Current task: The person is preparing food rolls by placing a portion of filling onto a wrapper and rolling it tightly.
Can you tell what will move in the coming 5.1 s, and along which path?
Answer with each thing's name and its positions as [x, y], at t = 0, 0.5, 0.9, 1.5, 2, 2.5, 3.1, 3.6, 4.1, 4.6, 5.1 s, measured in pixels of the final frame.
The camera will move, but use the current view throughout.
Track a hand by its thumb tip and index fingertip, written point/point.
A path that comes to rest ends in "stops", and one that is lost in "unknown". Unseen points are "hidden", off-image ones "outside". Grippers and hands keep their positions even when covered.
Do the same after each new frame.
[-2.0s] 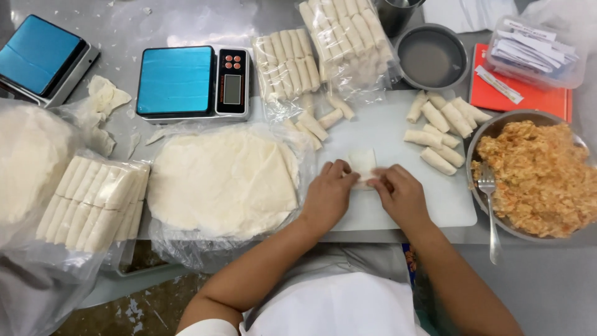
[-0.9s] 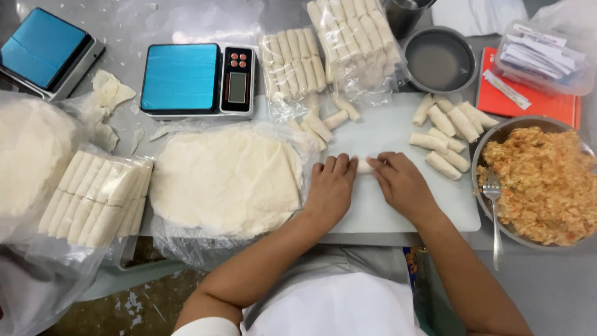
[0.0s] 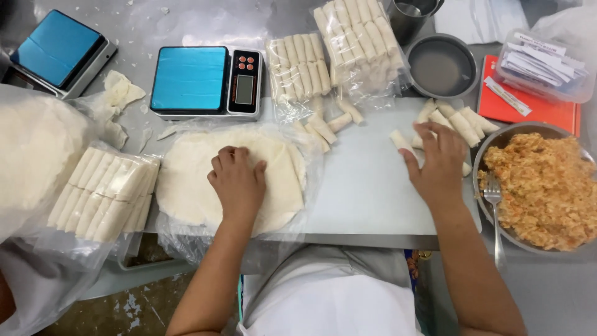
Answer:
metal fork: [495, 213] [495, 213] [495, 213] [495, 213] [495, 213] [495, 213] [495, 213] [519, 220] [511, 219] [453, 217] [506, 212]
spring roll wrapper: [261, 177] [346, 219] [357, 202] [350, 196] [375, 207] [384, 241] [377, 197] [386, 208] [384, 207] [380, 205] [389, 188]
spring roll wrapper: hidden hidden hidden [339, 181] [297, 188] [251, 164] stops
left hand: [262, 166]/[247, 156] [332, 182]/[339, 167] [339, 192]/[342, 180] [344, 192]/[346, 192] [255, 163]/[259, 159] [362, 228]/[372, 170] [369, 245]/[380, 240] [372, 221]/[368, 180] [371, 220]/[370, 182] [359, 231]/[373, 225] [364, 180]/[367, 156]
right hand: [399, 149]/[416, 128] [353, 193]/[352, 183] [386, 184]/[388, 170] [382, 185]/[386, 176] [411, 178]/[421, 170] [381, 238]/[379, 219] [440, 200]/[438, 192] [529, 262]/[524, 233] [521, 258]/[517, 232] [463, 240]/[459, 225] [509, 243]/[511, 220]

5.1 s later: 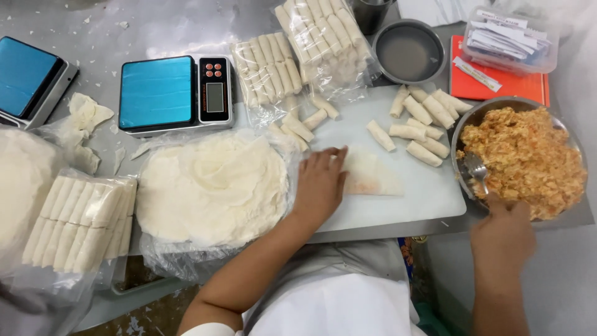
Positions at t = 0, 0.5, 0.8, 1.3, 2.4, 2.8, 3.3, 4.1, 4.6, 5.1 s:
metal fork: [485, 188] [466, 196] stops
spring roll wrapper: [368, 177] [370, 181] [352, 177] [351, 174] [352, 173] [352, 168] [353, 158] [347, 172] [379, 135] [379, 135]
spring roll wrapper: [229, 170] [229, 170] [229, 170] [229, 170] [229, 170] [229, 170] [229, 170] [229, 170] [276, 182] [378, 162]
left hand: [344, 173]/[344, 149] [347, 198]/[360, 190] [344, 205]/[347, 182] [353, 217]/[359, 184] [345, 203]/[354, 188] [339, 183]/[345, 178] [333, 169]/[341, 154] [323, 182]/[318, 157] [271, 180]/[276, 176] [337, 171]/[339, 164]
right hand: [492, 218]/[492, 195] [391, 188]/[400, 188] [362, 196]/[362, 192] [374, 146]/[377, 133] [358, 200]/[359, 189] [362, 185]/[358, 174] [360, 166]/[361, 154] [347, 182]/[351, 164] [308, 212]/[326, 136] [419, 167]/[437, 150]

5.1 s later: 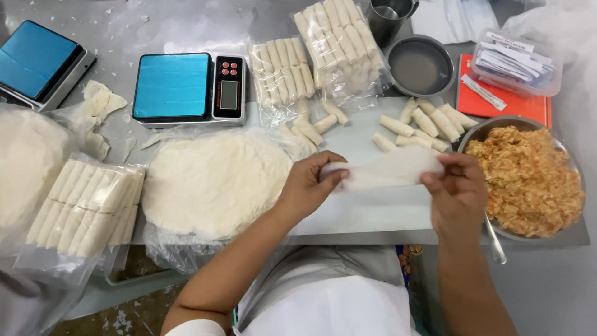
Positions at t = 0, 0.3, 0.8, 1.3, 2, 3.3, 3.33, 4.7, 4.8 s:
metal fork: [491, 231] [491, 231] [491, 231] [504, 200] [477, 185] [398, 204] [397, 205] [479, 195] [479, 195]
spring roll wrapper: [384, 170] [348, 219] [370, 202] [368, 188] [367, 187] [367, 190] [367, 190] [370, 170] [363, 167]
left hand: [345, 175]/[348, 168] [333, 163]/[347, 163] [344, 182]/[345, 169] [362, 237]/[373, 201] [349, 216]/[361, 199] [347, 222]/[357, 221] [348, 221]/[355, 221] [351, 194]/[362, 182] [350, 194]/[361, 178]
right hand: [425, 176]/[444, 161] [358, 205]/[377, 158] [400, 200]/[410, 179] [516, 236]/[509, 216] [473, 215]/[464, 205] [422, 234]/[403, 210] [422, 234]/[405, 211] [382, 184]/[403, 195] [374, 187]/[377, 184]

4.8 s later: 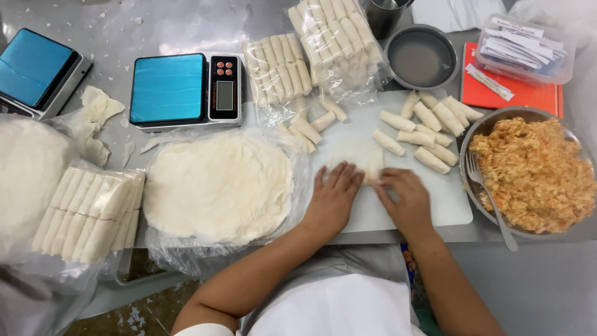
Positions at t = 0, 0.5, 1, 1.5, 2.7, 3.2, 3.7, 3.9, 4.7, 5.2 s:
spring roll wrapper: [362, 165] [357, 178] [356, 176] [355, 178] [359, 168] [361, 174] [423, 123] stops
spring roll wrapper: hidden hidden hidden hidden hidden hidden [215, 182] [211, 184] [175, 184] [179, 191]
left hand: [350, 192]/[361, 176] [352, 217]/[361, 189] [349, 216]/[361, 192] [352, 217]/[362, 192] [343, 175]/[352, 160] [349, 185]/[354, 155] [256, 178]/[248, 177] [250, 175]/[248, 175] [83, 204]/[88, 183] [132, 188]/[176, 159]
right hand: [374, 185]/[378, 182] [374, 183]/[374, 168] [392, 88]/[408, 78] [347, 181]/[342, 148] [363, 174]/[364, 160] [356, 194]/[365, 159] [321, 173]/[320, 159] [267, 204]/[260, 172] [268, 204]/[259, 173] [280, 193]/[282, 150]

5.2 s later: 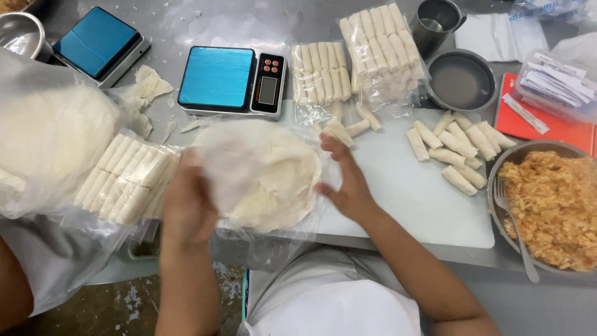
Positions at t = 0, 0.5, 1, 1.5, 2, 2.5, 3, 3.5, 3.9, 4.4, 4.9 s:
metal fork: [512, 219] [512, 219] [514, 218] [538, 216] [526, 225] [430, 221] [508, 208] [509, 217] stops
spring roll wrapper: [229, 168] [417, 178] [404, 206] [403, 204] [403, 204] [398, 202] [408, 187] [410, 187] [393, 177] [389, 186] [388, 186]
left hand: [191, 157]/[229, 139] [364, 190]/[382, 176] [394, 204]/[396, 171] [395, 219]/[394, 169] [394, 215]/[391, 169] [373, 236]/[378, 234] [368, 183]/[396, 157] [383, 198]/[398, 190] [363, 192]/[372, 184] [383, 228]/[392, 200] [384, 228]/[391, 201]
right hand: [317, 187]/[322, 147] [442, 213]/[439, 209] [517, 251]/[530, 255] [551, 264]/[545, 228] [530, 272]/[531, 234] [458, 259]/[443, 232] [490, 232]/[504, 210] [431, 200]/[442, 215] [403, 198]/[398, 193] [437, 123]/[447, 106] [388, 189]/[396, 156]

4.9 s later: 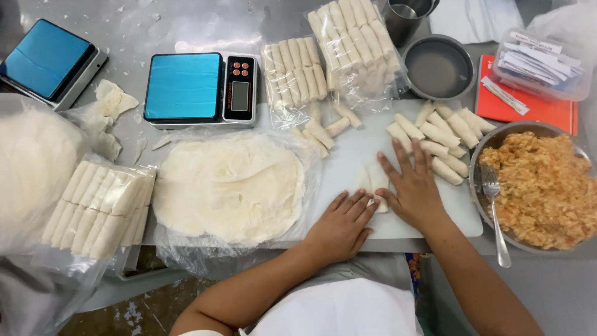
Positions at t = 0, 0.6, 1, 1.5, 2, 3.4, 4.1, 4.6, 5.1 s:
metal fork: [493, 207] [493, 207] [493, 207] [493, 207] [493, 207] [493, 207] [494, 207] [504, 208] [477, 205]
spring roll wrapper: [373, 187] [376, 185] [378, 182] [376, 178] [375, 186] [426, 181] stops
spring roll wrapper: hidden hidden hidden hidden hidden [375, 209] [366, 197] stops
left hand: [372, 231]/[377, 204] [363, 196]/[371, 194] [361, 193]/[369, 183] [354, 187]/[366, 173] [355, 192]/[369, 186] [331, 208]/[340, 208] [365, 239]/[369, 229] [364, 240]/[372, 225] [357, 234]/[368, 223]
right hand: [373, 191]/[378, 155] [379, 195]/[385, 197] [382, 196]/[378, 182] [377, 190]/[382, 173] [388, 192]/[380, 187] [414, 191]/[416, 192] [495, 227]/[508, 243] [513, 243]/[511, 212] [488, 238]/[486, 219]

